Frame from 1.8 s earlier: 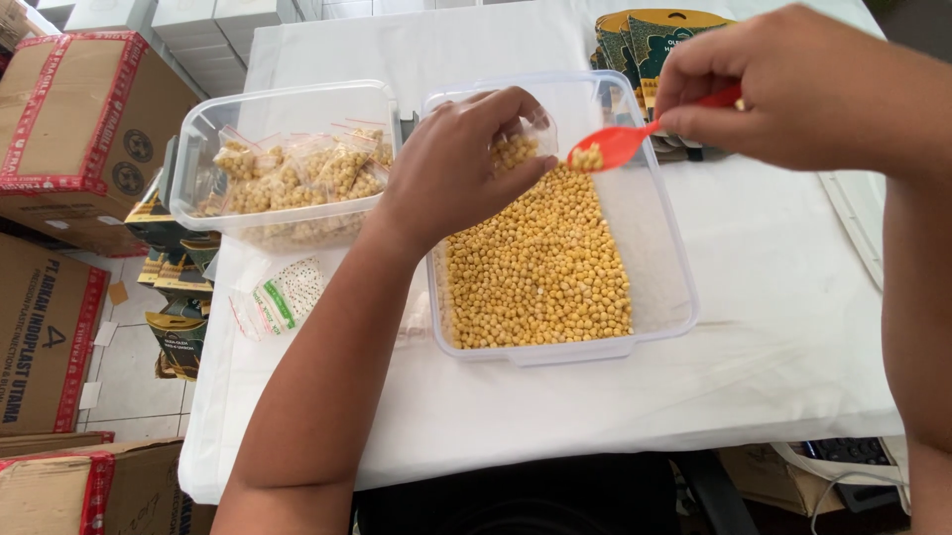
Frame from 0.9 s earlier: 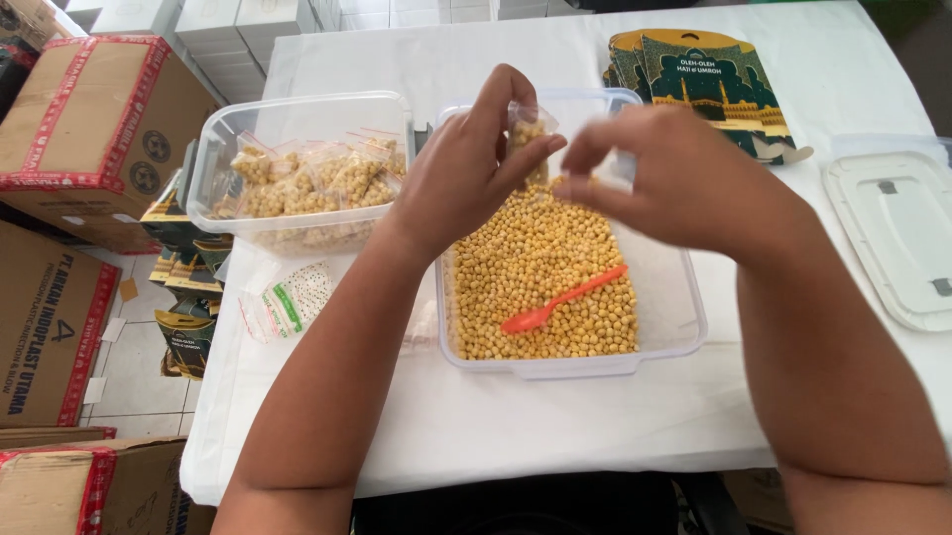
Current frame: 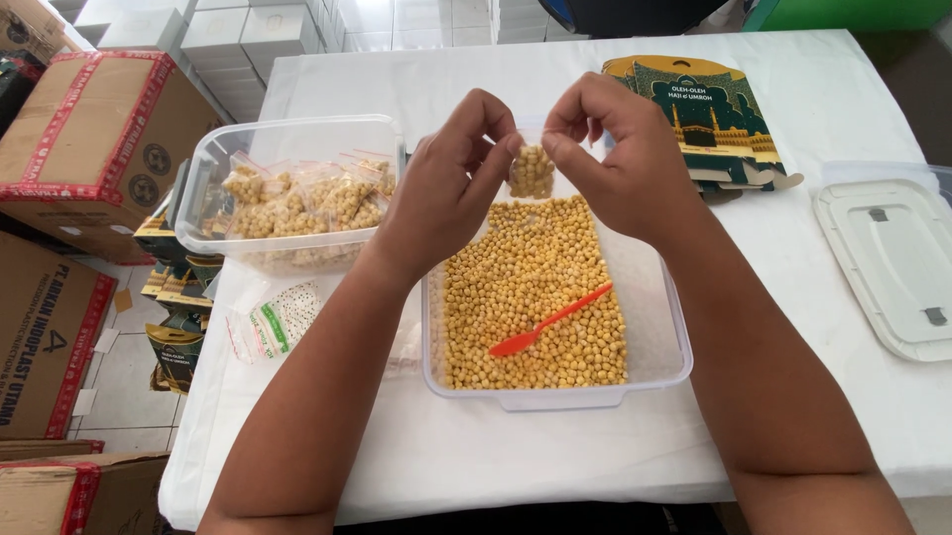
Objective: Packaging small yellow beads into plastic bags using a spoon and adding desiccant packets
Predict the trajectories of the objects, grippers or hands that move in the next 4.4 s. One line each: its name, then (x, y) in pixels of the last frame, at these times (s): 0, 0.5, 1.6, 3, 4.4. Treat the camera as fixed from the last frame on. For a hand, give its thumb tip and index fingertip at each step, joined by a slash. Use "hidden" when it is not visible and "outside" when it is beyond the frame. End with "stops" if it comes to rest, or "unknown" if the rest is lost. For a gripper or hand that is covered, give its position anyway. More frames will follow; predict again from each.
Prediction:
small clear zip bag: (531, 166) (529, 170) (339, 90) (280, 183) (280, 183)
left hand: (519, 139)/(504, 149) (522, 143)/(514, 153) (304, 41)/(309, 36) (375, 380)/(375, 380) (549, 178)/(510, 212)
right hand: (550, 135)/(558, 145) (541, 144)/(551, 154) (551, 147)/(553, 157) (531, 157)/(549, 164) (527, 203)/(541, 200)

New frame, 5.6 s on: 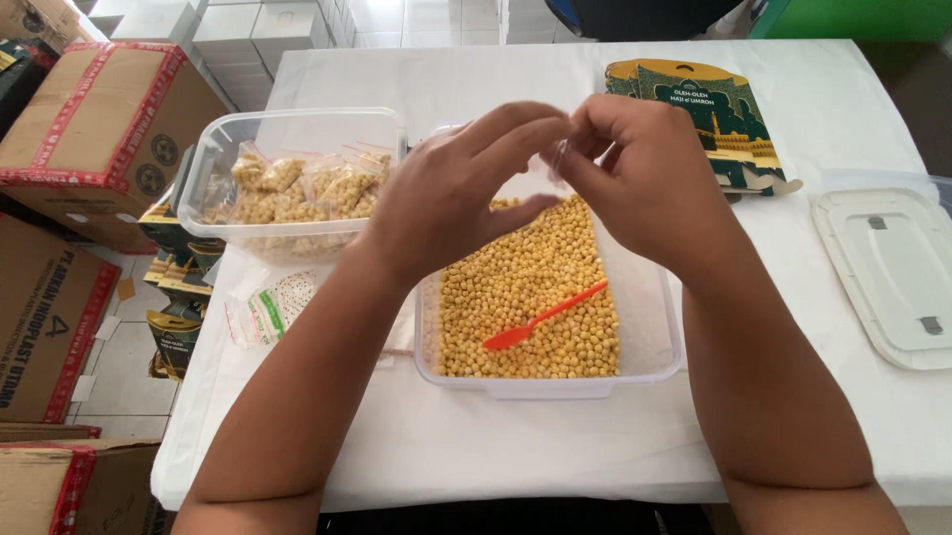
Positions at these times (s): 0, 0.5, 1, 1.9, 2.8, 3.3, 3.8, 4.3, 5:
red plastic spoon: (544, 317) (544, 317) (544, 317) (545, 321) (521, 285) (520, 321) (630, 214) (645, 152) (624, 165)
small clear zip bag: (553, 160) (545, 161) (553, 171) (527, 137) (520, 132) (512, 134) (519, 156) (536, 173) (538, 181)
left hand: (552, 195)/(562, 130) (558, 179)/(553, 133) (569, 174)/(555, 142) (546, 160)/(537, 117) (530, 153)/(535, 115) (524, 147)/(534, 107) (549, 182)/(544, 136) (564, 207)/(561, 155) (566, 214)/(562, 161)
right hand: (539, 145)/(566, 168) (536, 153)/(554, 166) (550, 156)/(568, 155) (550, 311)/(551, 310) (519, 291)/(526, 295) (522, 319)/(547, 334) (644, 213)/(630, 237) (663, 152)/(679, 156) (652, 168)/(661, 181)

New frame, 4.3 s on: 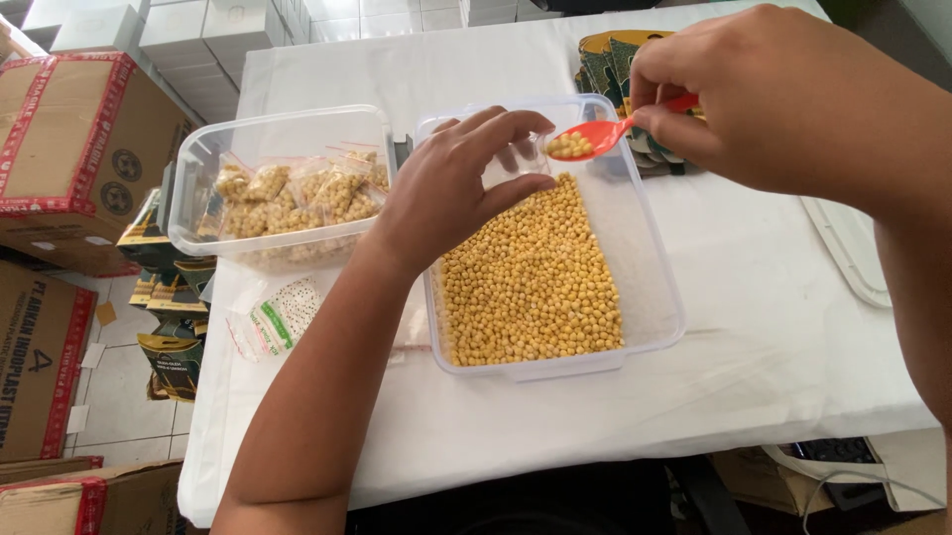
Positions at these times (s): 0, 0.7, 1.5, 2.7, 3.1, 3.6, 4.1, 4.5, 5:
red plastic spoon: (628, 123) (608, 138) (531, 269) (611, 154) (596, 159) (618, 150) (647, 105) (546, 313) (585, 234)
small clear zip bag: (527, 153) (528, 161) (509, 120) (521, 177) (511, 185) (516, 184) (508, 138) (500, 134) (508, 145)
left hand: (557, 184)/(548, 133) (559, 191)/(550, 139) (521, 137)/(534, 110) (555, 203)/(544, 163) (547, 206)/(544, 167) (554, 202)/(543, 165) (526, 141)/(530, 125) (515, 133)/(523, 109) (531, 158)/(527, 141)
right hand: (647, 122)/(662, 124) (637, 139)/(646, 150) (560, 263)/(532, 266) (631, 155)/(619, 153) (617, 152)/(618, 164) (642, 139)/(649, 153) (672, 81)/(679, 113) (566, 297)/(569, 321) (595, 232)/(596, 245)

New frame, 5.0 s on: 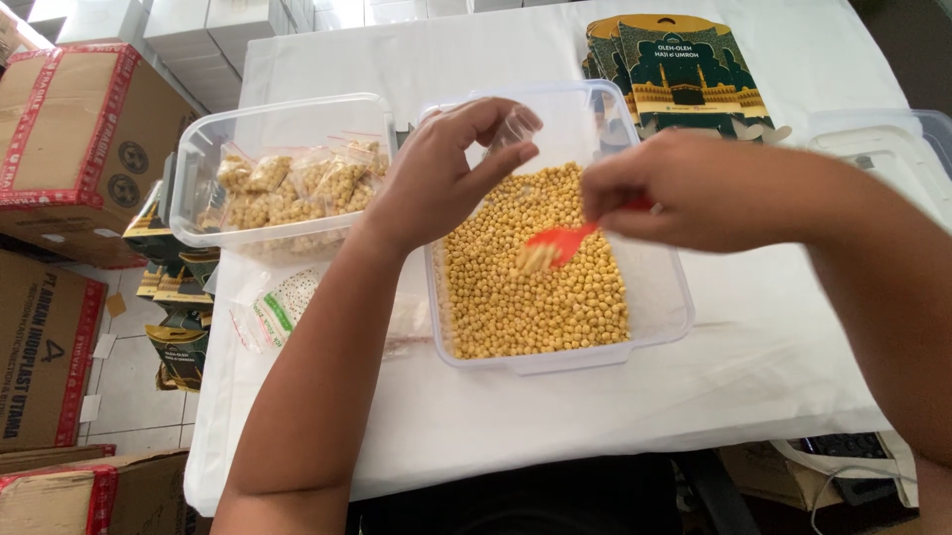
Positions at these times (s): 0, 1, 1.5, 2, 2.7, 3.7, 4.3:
red plastic spoon: (592, 226) (634, 130) (559, 277) (589, 221) (617, 114) (603, 210) (628, 114)
small clear zip bag: (513, 134) (521, 168) (521, 144) (510, 142) (519, 158) stops
left hand: (537, 147)/(533, 130) (557, 187)/(540, 158) (537, 144)/(536, 131) (540, 152)/(532, 133) (552, 176)/(535, 140) (551, 168)/(538, 141) (551, 167)/(531, 145)
right hand: (602, 223)/(604, 237) (652, 134)/(651, 139) (571, 279)/(571, 289) (604, 219)/(605, 235) (636, 117)/(652, 122) (618, 212)/(615, 225) (648, 116)/(656, 133)

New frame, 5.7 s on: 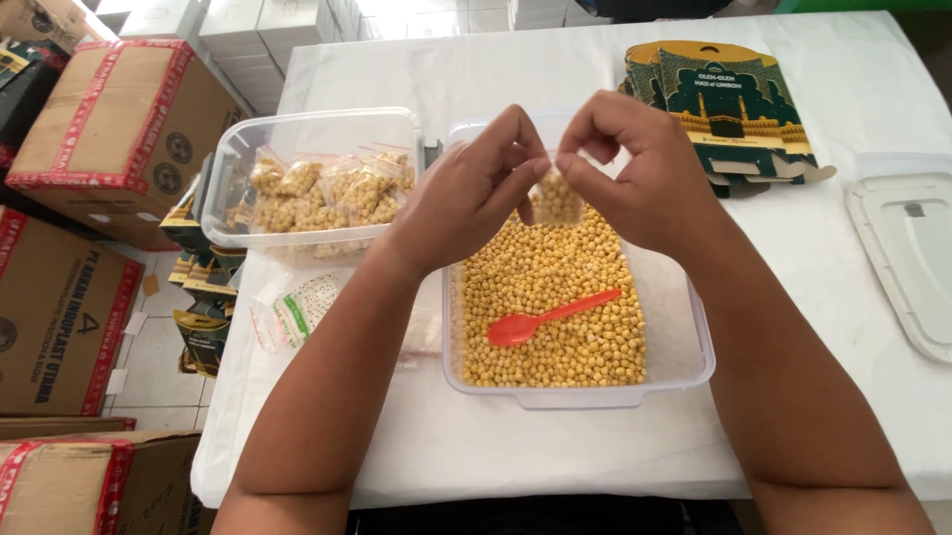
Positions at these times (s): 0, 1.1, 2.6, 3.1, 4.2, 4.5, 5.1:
small clear zip bag: (555, 193) (549, 185) (361, 187) stops
small clear zip bag: hidden hidden hidden hidden (565, 142) (567, 146) (553, 167)
left hand: (550, 166)/(536, 167) (548, 161)/(540, 166) (375, 348)/(381, 313) (378, 357)/(381, 358) (530, 121)/(511, 98) (567, 148)/(543, 156) (554, 150)/(560, 168)
right hand: (567, 159)/(575, 165) (552, 164)/(565, 170) (547, 171)/(568, 184) (543, 177)/(569, 188) (600, 148)/(588, 145) (577, 155)/(570, 130) (544, 159)/(566, 114)

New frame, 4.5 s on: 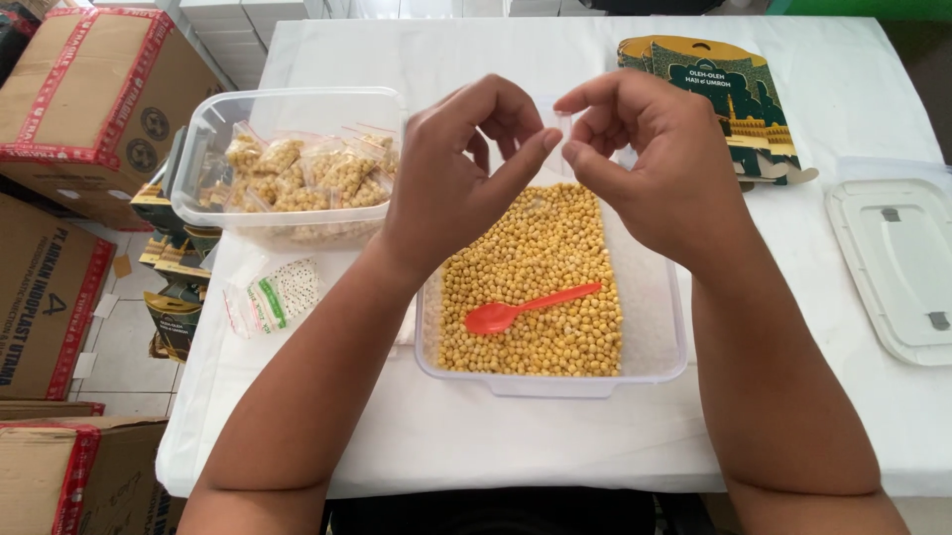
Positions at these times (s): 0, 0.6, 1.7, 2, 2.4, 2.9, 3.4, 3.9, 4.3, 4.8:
small clear zip bag: (555, 131) (540, 153) (550, 159) (551, 161) (544, 162) (552, 155) (572, 139) (575, 150) (565, 155) (541, 141)
left hand: (555, 132)/(530, 140) (542, 136)/(547, 155) (547, 153)/(526, 161) (546, 154)/(526, 160) (545, 149)/(521, 158) (548, 153)/(529, 161) (540, 166)/(551, 94) (571, 169)/(573, 115) (571, 168)/(562, 137) (561, 166)/(545, 125)
right hand: (566, 142)/(559, 116) (532, 145)/(555, 97) (559, 158)/(574, 162) (562, 159)/(580, 166) (548, 165)/(556, 166) (558, 144)/(567, 161) (571, 133)/(581, 147) (555, 139)/(584, 160) (547, 149)/(587, 159) (558, 309)/(566, 312)

